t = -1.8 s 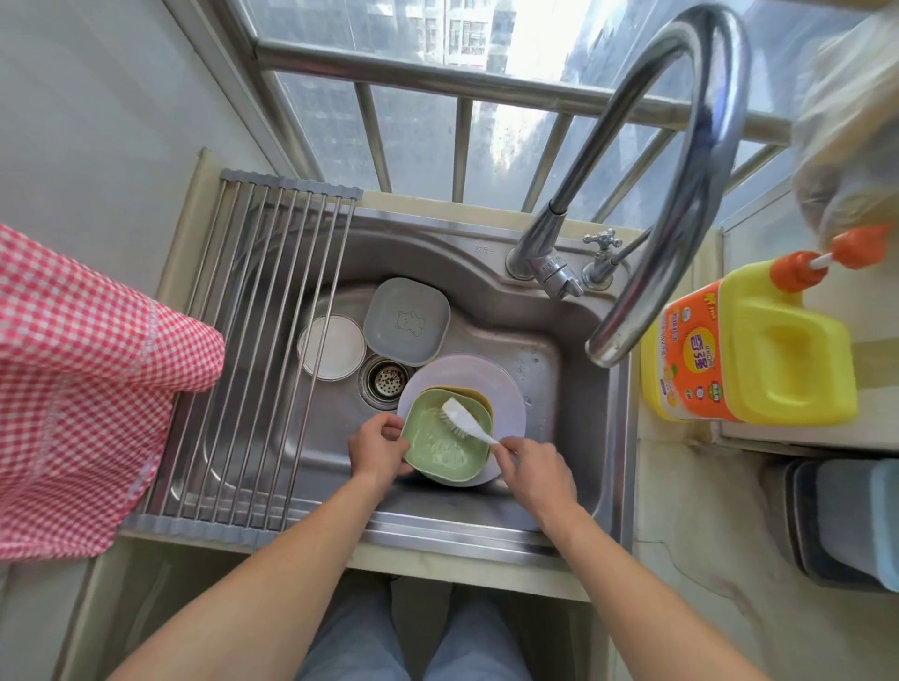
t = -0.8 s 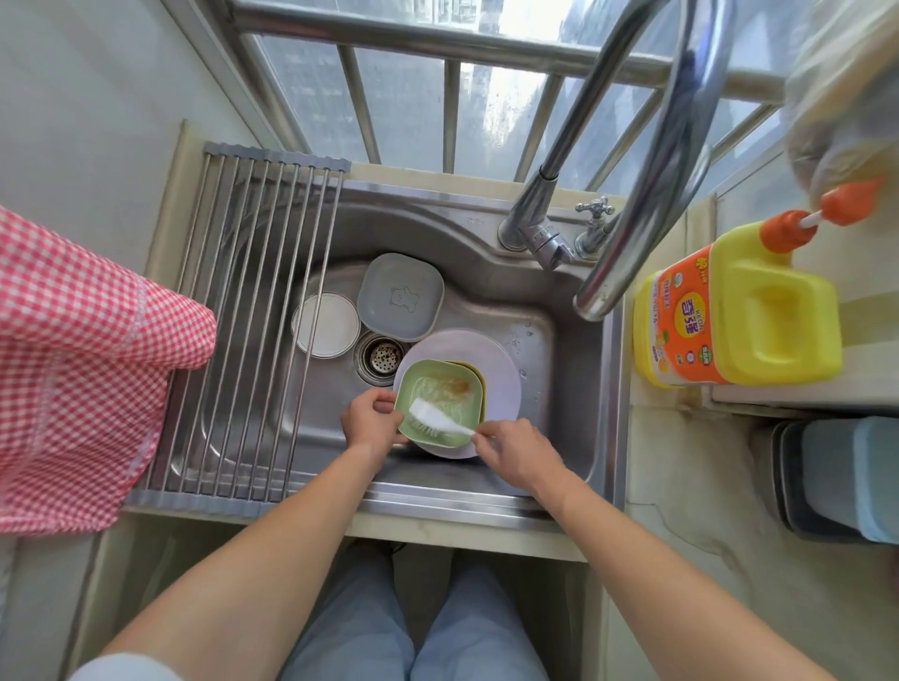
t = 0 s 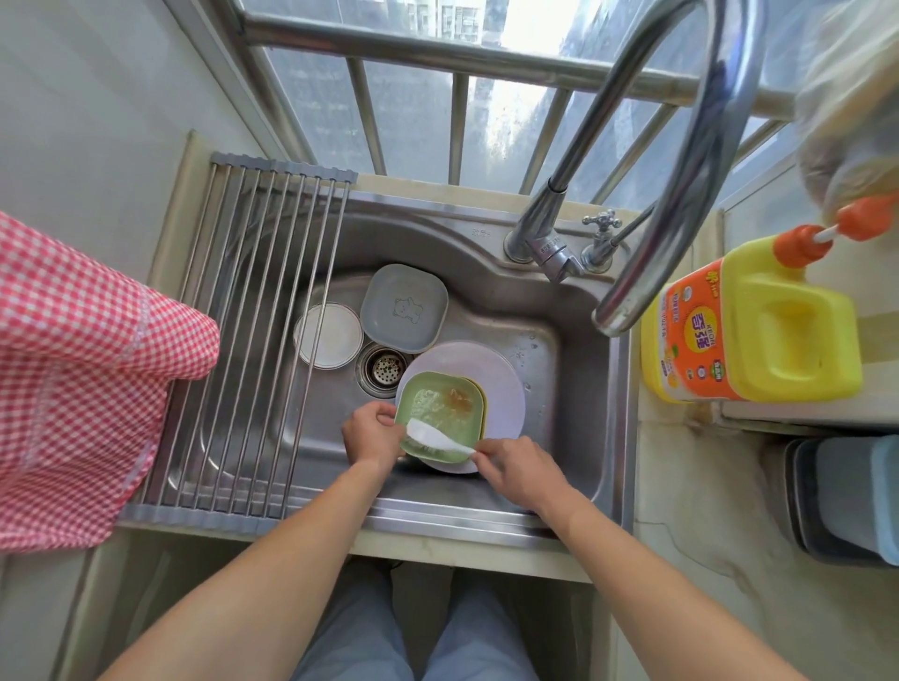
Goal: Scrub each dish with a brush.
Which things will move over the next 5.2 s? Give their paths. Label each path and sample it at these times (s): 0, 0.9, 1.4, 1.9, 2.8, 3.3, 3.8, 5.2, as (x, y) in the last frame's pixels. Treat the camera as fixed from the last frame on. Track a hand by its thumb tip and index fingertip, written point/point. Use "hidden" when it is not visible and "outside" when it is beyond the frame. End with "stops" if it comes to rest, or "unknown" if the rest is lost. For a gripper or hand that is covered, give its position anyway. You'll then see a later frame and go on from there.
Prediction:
white dish brush: (449, 444) (483, 420) (446, 435) (478, 416) (484, 417) (487, 420) (488, 422) (467, 414)
right hand: (476, 450)/(477, 453) (505, 434)/(507, 439) (469, 444)/(470, 459) (503, 423)/(507, 436) (515, 440)/(513, 435) (511, 438)/(516, 436) (509, 439)/(519, 438) (486, 425)/(490, 434)

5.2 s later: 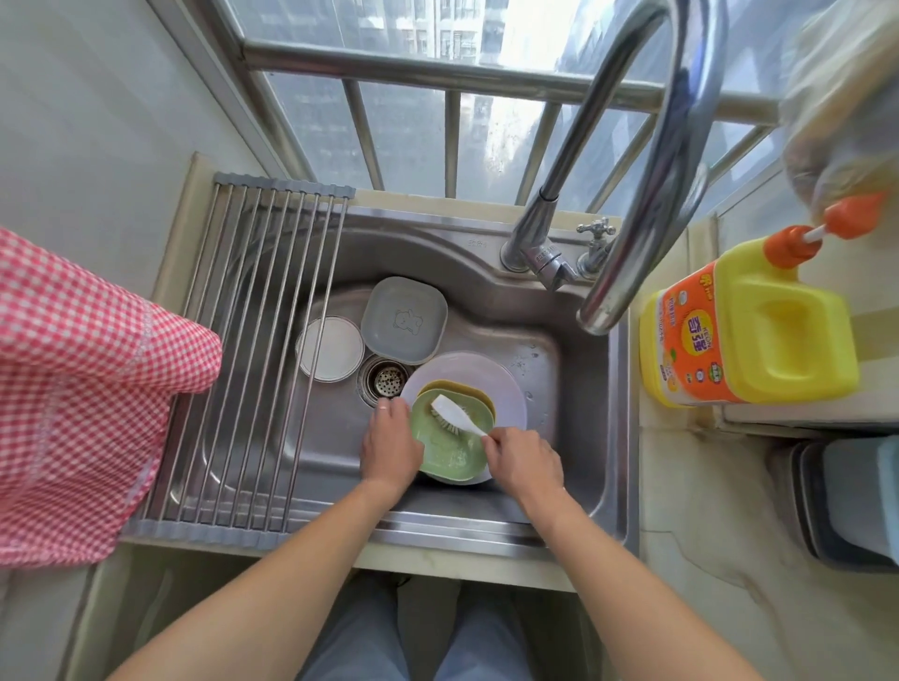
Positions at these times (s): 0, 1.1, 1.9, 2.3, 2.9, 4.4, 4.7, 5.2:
white dish brush: (468, 424) (487, 414) (453, 405) (455, 406) (450, 408) (437, 415) (433, 417) (473, 399)
green square dish: (451, 435) (427, 435) (433, 437) (436, 436) (436, 432) (413, 409) (389, 386) (402, 395)
left hand: (406, 442)/(409, 423) (404, 436)/(412, 429) (407, 434)/(417, 428) (412, 433)/(419, 430) (416, 425)/(424, 414) (378, 412)/(386, 405) (361, 409)/(366, 400) (365, 418)/(372, 412)
right hand: (488, 434)/(492, 444) (509, 427)/(499, 447) (487, 412)/(477, 428) (484, 419)/(476, 429) (476, 423)/(471, 428) (465, 430)/(454, 440) (467, 430)/(458, 437) (498, 421)/(490, 428)

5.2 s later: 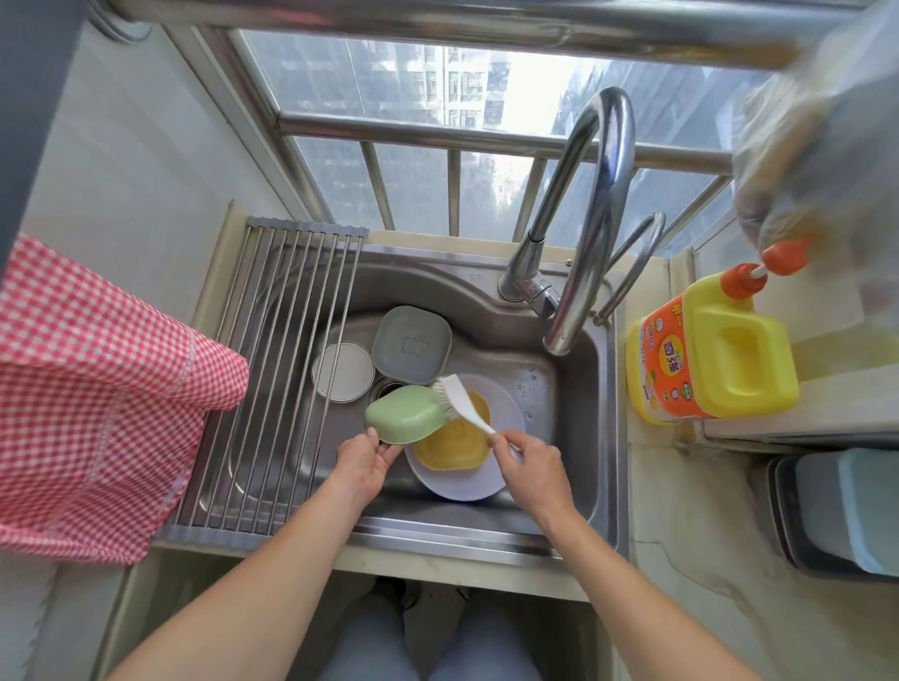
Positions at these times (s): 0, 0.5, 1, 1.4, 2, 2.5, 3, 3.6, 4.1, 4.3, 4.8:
white dish brush: (473, 417) (460, 418) (491, 427) (486, 423) (466, 398) (476, 405) (484, 439) (468, 436) (478, 433) (458, 430) (483, 448)
green square dish: (409, 414) (431, 442) (433, 447) (431, 452) (430, 436) (427, 435) (409, 362) (407, 342) stops
yellow square dish: (452, 435) (452, 435) (452, 435) (452, 435) (452, 435) (452, 435) (452, 435) (452, 435) (450, 356) (446, 360) (433, 365)
left hand: (375, 435)/(381, 430) (400, 438)/(411, 436) (418, 473)/(397, 439) (430, 466)/(403, 429) (414, 461)/(411, 442) (422, 459)/(409, 438) (401, 387)/(403, 382) (439, 362)/(440, 354) (415, 454)/(412, 446) (412, 457)/(416, 454) (406, 462)/(409, 456)
right hand: (497, 437)/(489, 444) (485, 433)/(477, 447) (514, 438)/(511, 453) (507, 429)/(513, 446) (492, 413)/(483, 429) (498, 416)/(492, 435) (503, 442)/(507, 455) (488, 448)/(497, 456) (511, 460)/(509, 471) (473, 447)/(486, 455) (510, 452)/(516, 462)

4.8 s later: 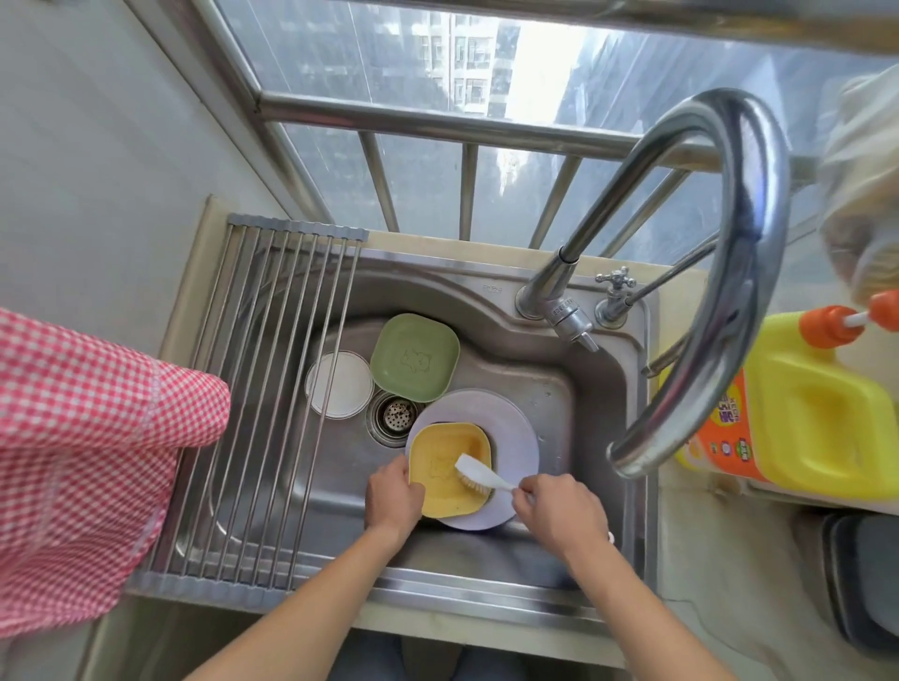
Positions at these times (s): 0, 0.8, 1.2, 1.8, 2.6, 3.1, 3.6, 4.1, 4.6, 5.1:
white dish brush: (493, 480) (463, 483) (464, 483) (480, 467) (452, 479) (464, 473) (462, 470) (457, 481) (476, 477) (459, 496)
yellow square dish: (449, 469) (449, 495) (445, 496) (450, 490) (443, 492) (447, 500) (446, 504) stops
right hand: (523, 487)/(529, 495) (485, 495)/(491, 506) (486, 493)/(490, 502) (496, 482)/(501, 493) (469, 489)/(475, 504) (481, 482)/(483, 487) (482, 480)/(485, 486) (475, 493)/(481, 504) (494, 489)/(500, 499) (478, 509)/(483, 521)

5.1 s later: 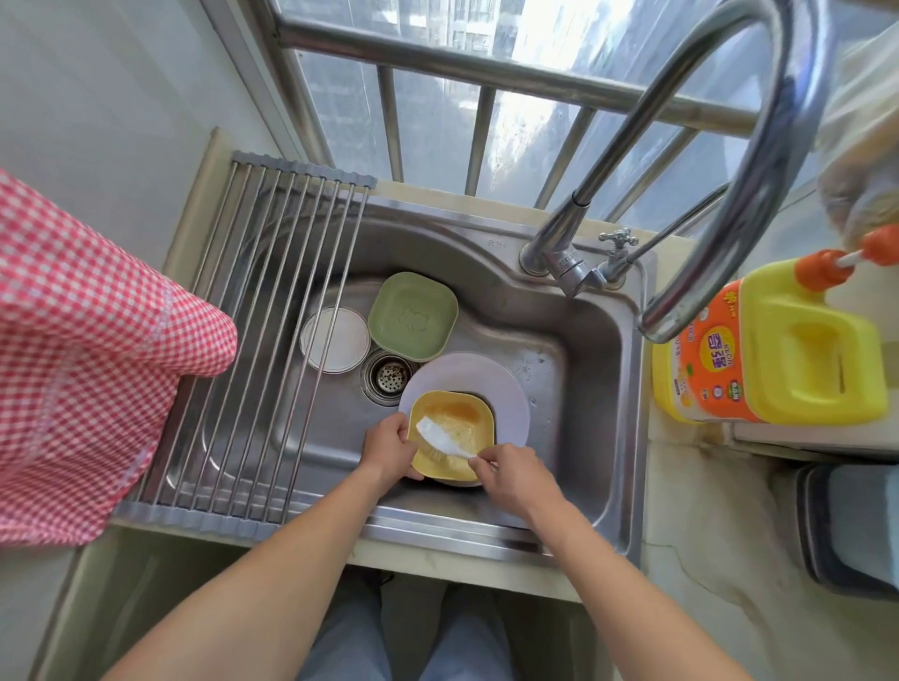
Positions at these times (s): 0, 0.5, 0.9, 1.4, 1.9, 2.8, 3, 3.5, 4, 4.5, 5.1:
white dish brush: (454, 448) (452, 444) (461, 435) (475, 423) (490, 430) (476, 424) (456, 420) (451, 418) (465, 422) (475, 436) (477, 426)
left hand: (404, 449)/(403, 441) (407, 451)/(402, 439) (407, 446)/(407, 431) (406, 447)/(412, 420) (412, 461)/(419, 466) (405, 441)/(402, 425) (395, 443)/(400, 436) (393, 441)/(400, 434) (396, 442)/(405, 434) (423, 396)/(440, 383) (416, 387)/(430, 385)
right hand: (472, 460)/(476, 473) (467, 456)/(472, 470) (480, 449)/(482, 459) (493, 435)/(495, 451) (510, 439)/(513, 453) (496, 434)/(503, 443) (488, 445)/(484, 433) (477, 435)/(480, 441) (481, 437)/(485, 449) (502, 444)/(504, 453) (503, 434)/(508, 446)

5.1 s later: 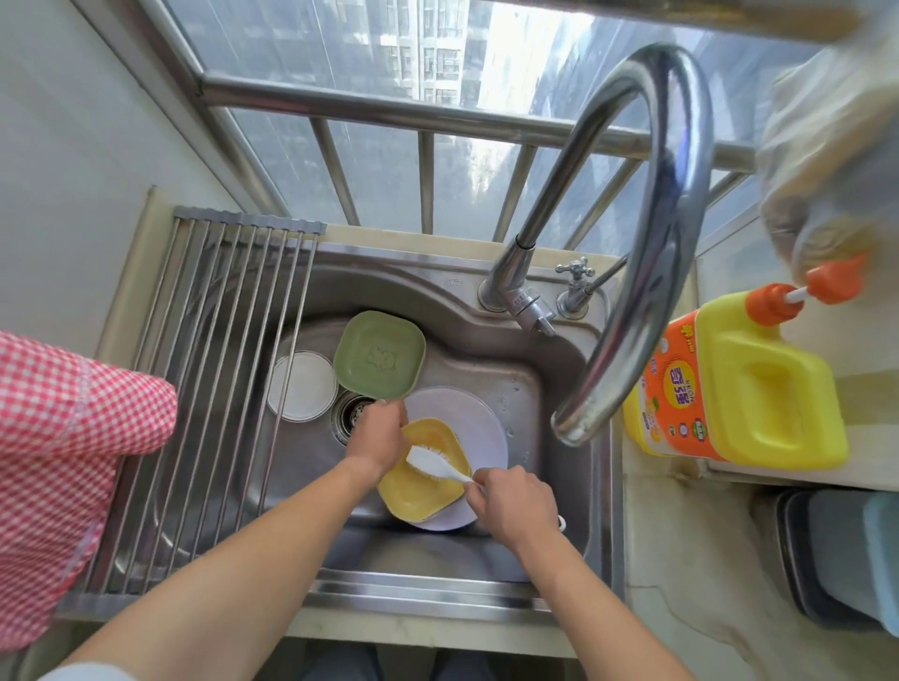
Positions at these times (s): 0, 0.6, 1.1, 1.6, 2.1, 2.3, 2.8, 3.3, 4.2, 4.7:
white dish brush: (449, 470) (435, 462) (417, 484) (418, 505) (429, 506) (464, 476) (456, 463) (470, 452) (411, 460) (446, 447)
yellow square dish: (423, 470) (413, 476) (414, 469) (411, 465) (410, 469) (415, 473) (419, 470) (427, 476) (399, 472) (398, 463)
left hand: (386, 431)/(401, 427) (380, 494)/(386, 488) (384, 490)/(389, 483) (375, 497)/(364, 485) (376, 499)/(374, 486) (380, 498)/(389, 475) (410, 506)/(405, 476) (395, 497)/(408, 499) (368, 481)/(378, 473) (371, 462)/(376, 453)
right hand: (476, 477)/(484, 488) (454, 473)/(465, 483) (441, 493)/(444, 504) (445, 514)/(454, 530) (455, 509)/(462, 520) (490, 471)/(499, 472) (489, 471)/(486, 475) (496, 469)/(488, 493) (449, 478)/(439, 498) (477, 463)/(473, 494)

